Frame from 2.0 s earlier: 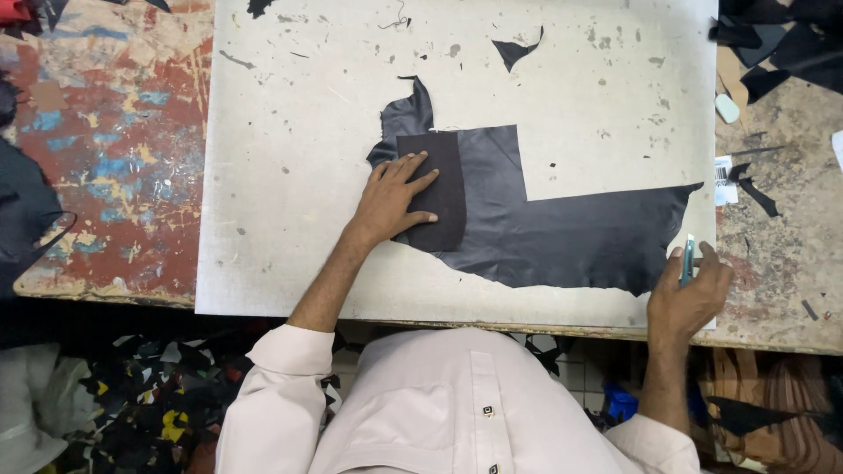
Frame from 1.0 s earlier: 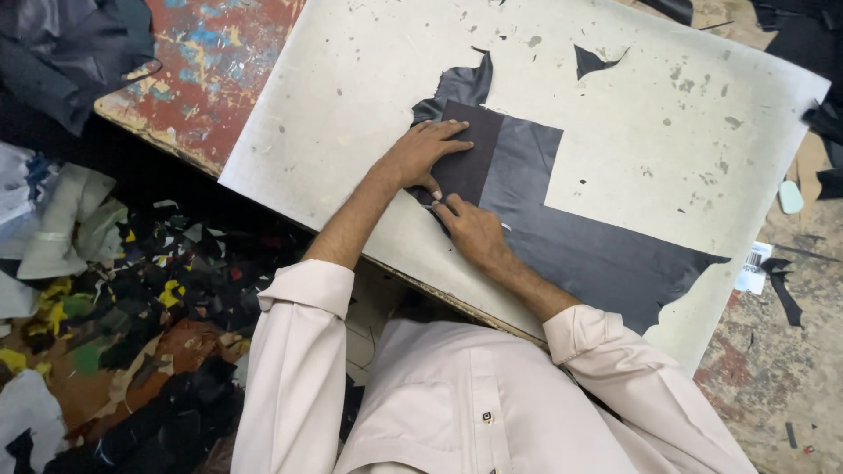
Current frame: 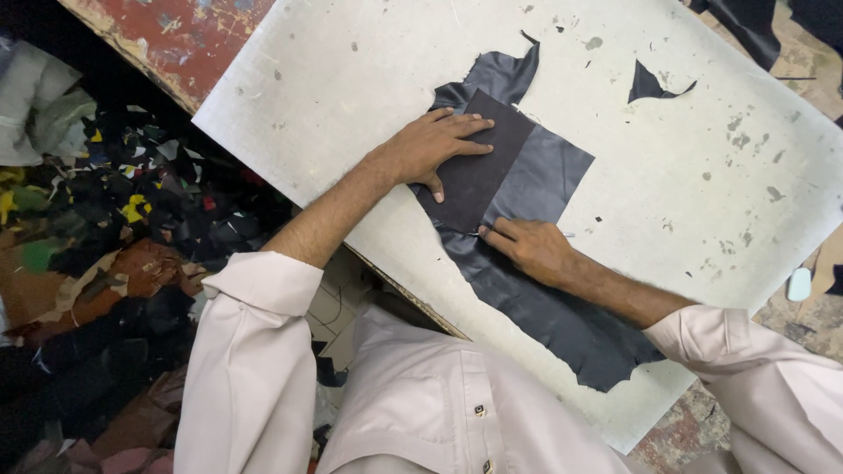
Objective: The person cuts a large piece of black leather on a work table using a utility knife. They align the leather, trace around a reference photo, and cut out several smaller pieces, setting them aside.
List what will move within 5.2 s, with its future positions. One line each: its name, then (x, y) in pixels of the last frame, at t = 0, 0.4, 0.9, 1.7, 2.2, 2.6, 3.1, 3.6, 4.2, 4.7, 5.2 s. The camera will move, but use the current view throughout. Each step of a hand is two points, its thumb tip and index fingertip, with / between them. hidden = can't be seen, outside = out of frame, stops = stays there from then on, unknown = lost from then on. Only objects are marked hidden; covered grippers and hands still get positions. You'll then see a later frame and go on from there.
teal utility knife: (493, 236) (534, 161) (558, 92) (516, 104) (605, 159) (494, 237) (469, 140) (460, 160) (463, 264) (669, 296) (713, 342)
dark rectangular template: (479, 165) (479, 165) (479, 165) (479, 165) (479, 165) (479, 165) (479, 165) (479, 165) (466, 186) (451, 185) (465, 182)
left hand: (433, 202)/(489, 150) (433, 201)/(487, 146) (435, 199)/(489, 146) (432, 202)/(485, 148) (430, 208)/(485, 147) (476, 146)/(501, 128) (503, 129)/(518, 137) (521, 134)/(522, 138) (507, 124)/(511, 128) (472, 143)/(475, 127) (458, 157)/(469, 127)
right hand: (500, 247)/(483, 231) (505, 217)/(487, 213) (538, 158)/(520, 154) (496, 103)/(486, 87) (586, 159)/(574, 140) (512, 240)/(509, 211) (473, 147)/(487, 132) (464, 175)/(475, 158) (467, 271)/(451, 249) (654, 298)/(669, 279) outside

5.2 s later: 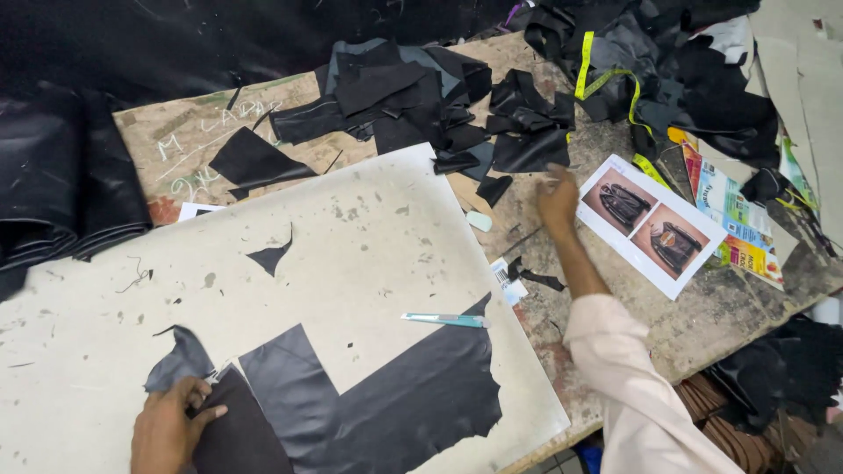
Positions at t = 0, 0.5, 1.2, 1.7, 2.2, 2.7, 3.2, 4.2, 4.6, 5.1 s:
large black leather piece: (362, 415) (362, 415) (362, 415) (294, 298) (345, 300) (353, 300) (303, 340) (331, 311) (336, 314) (377, 435)
dark rectangular template: (237, 428) (218, 414) (123, 417) outside outside outside (361, 356) (354, 81) (378, 86) hidden
black four-sided leather piece: (257, 161) (257, 161) (259, 146) (261, 134) (246, 307) (288, 313) (386, 344) hidden hidden hidden
black leather panel: (529, 150) (563, 122) (241, 144) hidden hidden hidden hidden hidden hidden hidden
left hand: (222, 412)/(203, 389) (185, 415)/(176, 399) (111, 418)/(113, 389) outside outside outside (383, 324)/(350, 259) (238, 362)/(224, 359) (246, 339)/(237, 339) (285, 428)/(277, 421)
right hand: (536, 184)/(549, 168) (564, 128)/(571, 133) (264, 133)/(260, 116) (257, 131)/(262, 120) (282, 320)/(246, 311) (282, 314)/(272, 302) (373, 352)/(383, 317) (396, 122)/(368, 93) (424, 289)/(421, 275) (517, 426)/(484, 413)

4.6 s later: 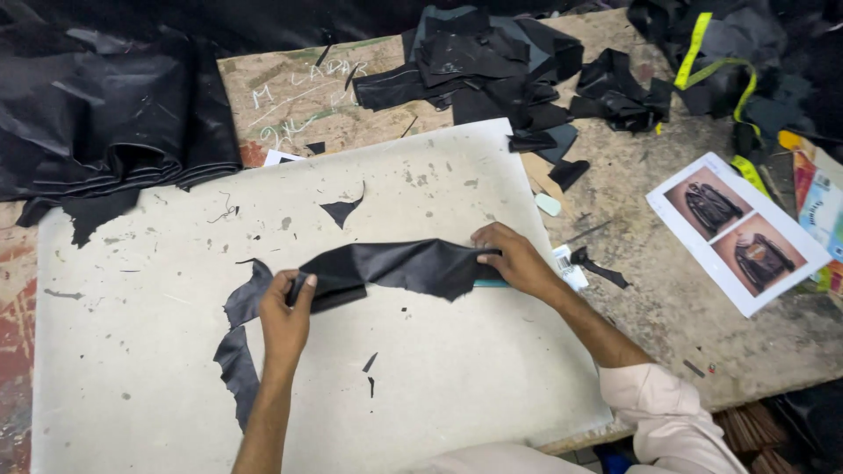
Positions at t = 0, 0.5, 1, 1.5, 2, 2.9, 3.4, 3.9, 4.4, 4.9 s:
teal utility knife: (490, 283) (490, 283) (490, 283) (490, 283) (505, 303) (628, 204) (564, 130) (700, 194) (717, 223) (793, 286)
large black leather piece: (395, 266) (416, 383) (419, 382) (422, 384) (433, 387) (424, 377) stops
small black square template: hidden hidden hidden hidden hidden (619, 228) (697, 287) stops
gray-blue leather piece: (558, 140) (558, 140) (558, 140) (558, 140) (558, 140) (604, 197) (626, 222) stops
small curled black leather piece: (568, 172) (568, 172) (568, 172) (568, 172) (568, 172) (617, 250) (654, 299) stops
small black leather scrap: hidden hidden hidden hidden hidden hidden (560, 131) (689, 207) (700, 222) (757, 289)
left hand: (313, 275)/(306, 274) (335, 361)/(329, 354) (337, 377)/(325, 378) (372, 376)/(342, 343) (449, 285)/(397, 254) (456, 282)/(421, 250) (432, 306)/(394, 278) (413, 354)/(362, 336) (397, 356)/(362, 336) (398, 356)/(361, 336)
right hand: (481, 258)/(479, 244) (553, 406)/(522, 386) (440, 459)/(458, 392) (530, 375)/(542, 344) (530, 307)/(518, 298) (626, 220)/(632, 217) (582, 142)/(576, 122) (707, 211)/(694, 206) (724, 238)/(707, 230) (777, 300)/(766, 303)

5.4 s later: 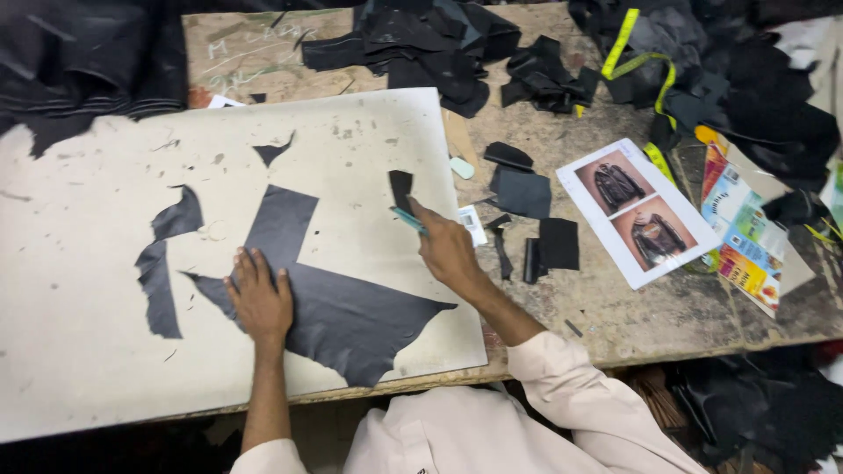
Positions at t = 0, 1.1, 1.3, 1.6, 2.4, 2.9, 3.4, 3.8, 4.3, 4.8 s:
teal utility knife: (410, 220) (317, 212) (302, 201) (285, 165) (312, 236) (280, 226) (295, 231) (297, 223) (297, 217) (254, 223)
small black square template: (558, 244) (328, 208) (323, 203) (297, 203) (290, 204) (279, 205) (292, 207) (293, 205) (292, 208) (293, 199)
left hand: (284, 271)/(254, 249) (298, 217)/(288, 210) (285, 218)/(281, 209) (261, 216)/(265, 201) (289, 217)/(267, 205) (255, 242)/(255, 223) (260, 223)/(269, 202) (262, 218)/(270, 199) (248, 213)/(269, 202) (242, 208)/(264, 200)
right hand: (425, 232)/(413, 197) (340, 216)/(309, 199) (321, 208)/(297, 189) (289, 174)/(276, 156) (326, 244)/(303, 225) (309, 231)/(285, 206) (330, 232)/(294, 209) (330, 227)/(296, 203) (308, 225)/(291, 199) (265, 232)/(255, 216)

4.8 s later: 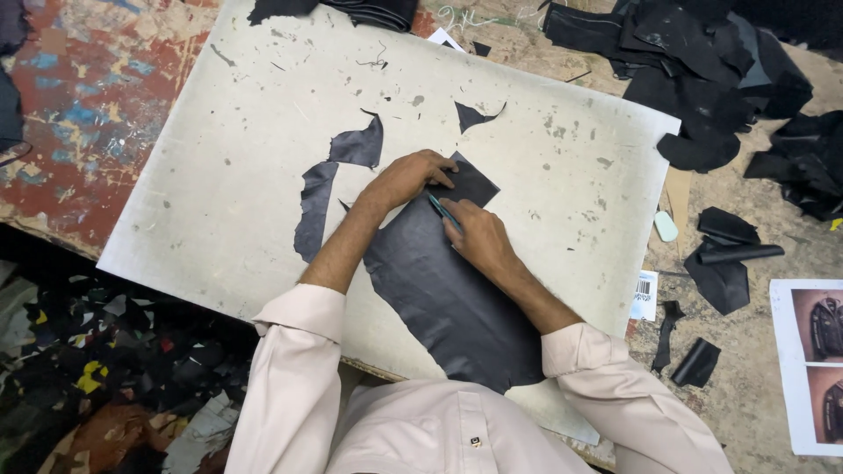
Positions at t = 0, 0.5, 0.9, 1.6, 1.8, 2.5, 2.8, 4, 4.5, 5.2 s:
teal utility knife: (443, 211) (445, 215) (527, 230) (440, 158) (435, 167) (481, 151) (530, 188) (517, 197) stops
small black square template: (466, 184) (466, 184) (466, 184) (466, 184) (466, 184) (466, 184) (466, 184) (665, 367) (708, 282) (715, 145)
rounded black leather panel: (698, 136) (698, 136) (698, 136) (698, 136) (698, 136) (698, 136) (698, 136) (698, 136) (698, 136) (674, 102)
left hand: (428, 180)/(452, 181) (427, 188)/(449, 182) (434, 188)/(446, 186) (462, 204)/(452, 182) (464, 205)/(453, 179) (463, 203)/(457, 185) (467, 210)/(466, 190) (656, 223)/(656, 214) (730, 193)/(730, 182) (686, 115)/(684, 102)
right hand: (446, 221)/(444, 201) (446, 228)/(438, 208) (535, 222)/(507, 222) (458, 156)/(438, 150) (444, 158)/(431, 156) (495, 150)/(480, 141) (549, 195)/(536, 181) (718, 383)/(697, 356) (753, 289)/(753, 271) (748, 151)/(767, 128)

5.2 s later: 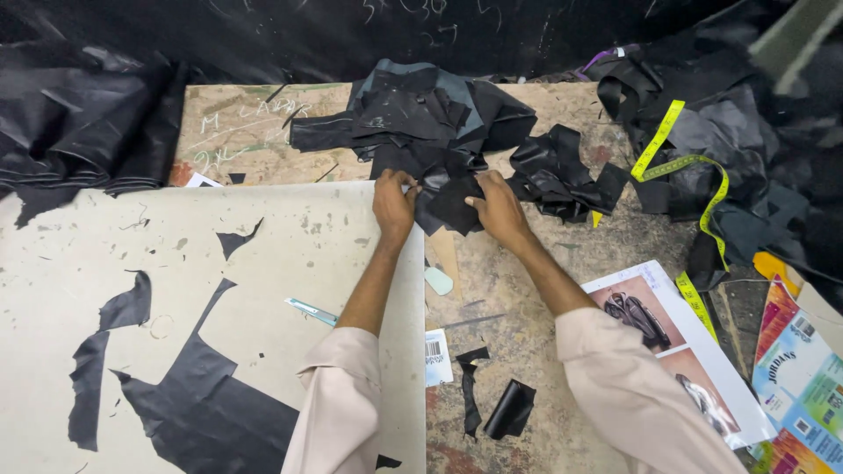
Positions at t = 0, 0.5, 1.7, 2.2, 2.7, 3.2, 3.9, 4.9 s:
teal utility knife: (314, 312) (314, 312) (314, 312) (314, 312) (314, 312) (314, 312) (314, 312) (236, 343)
small black square template: (456, 204) (484, 223) (554, 295) (539, 174) (404, 114) hidden hidden hidden
gray-blue leather piece: hidden hidden (561, 322) (527, 198) hidden hidden hidden hidden
rounded black leather panel: (419, 178) (430, 175) (434, 122) (419, 107) hidden hidden hidden hidden
left hand: (420, 189)/(410, 181) (427, 196)/(421, 186) (416, 109)/(418, 101) (418, 103)/(407, 92) (369, 129)/(363, 105) (217, 331)/(231, 295) outside (168, 374)/(161, 346)
right hand: (473, 203)/(475, 181) (490, 216)/(502, 197) (562, 290)/(557, 282) (534, 169)/(533, 160) (409, 130)/(412, 99) (477, 264)/(461, 247) (378, 435)/(357, 413) (218, 379)/(230, 368)

